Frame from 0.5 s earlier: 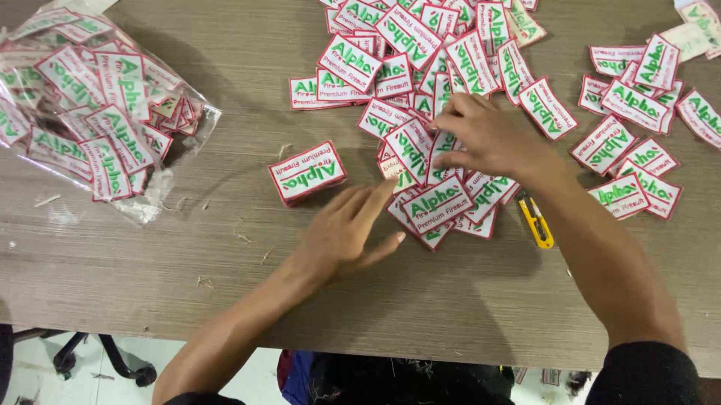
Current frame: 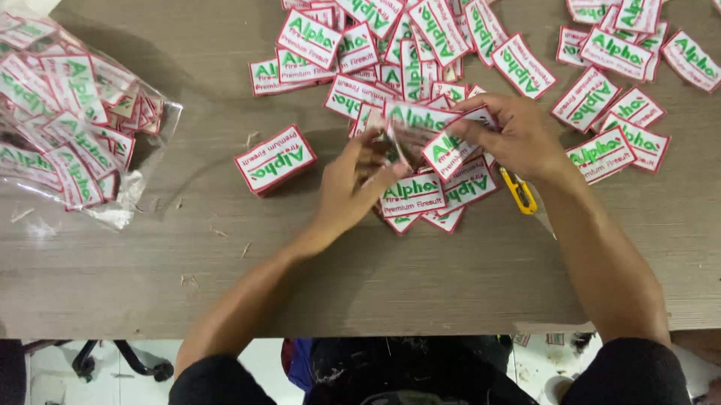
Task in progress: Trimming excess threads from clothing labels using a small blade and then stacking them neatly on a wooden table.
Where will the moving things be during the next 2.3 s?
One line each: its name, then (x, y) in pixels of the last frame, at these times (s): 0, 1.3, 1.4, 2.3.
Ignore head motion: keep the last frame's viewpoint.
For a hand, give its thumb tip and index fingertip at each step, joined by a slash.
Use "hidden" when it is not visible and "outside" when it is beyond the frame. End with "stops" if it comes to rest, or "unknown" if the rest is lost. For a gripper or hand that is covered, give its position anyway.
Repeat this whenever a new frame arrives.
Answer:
red-bordered Alpha label: (395, 146) (407, 131) (408, 131) (345, 184)
red-bordered Alpha label: (460, 143) (474, 104) (470, 106) (348, 185)
red-bordered Alpha label: (411, 194) (411, 194) (411, 194) (397, 188)
left hand: (402, 174)/(379, 134) (402, 145)/(393, 143) (404, 146)/(396, 143) (391, 202)/(366, 163)
right hand: (463, 119)/(458, 109) (494, 118)/(491, 121) (493, 119)/(491, 124) (419, 199)/(435, 194)

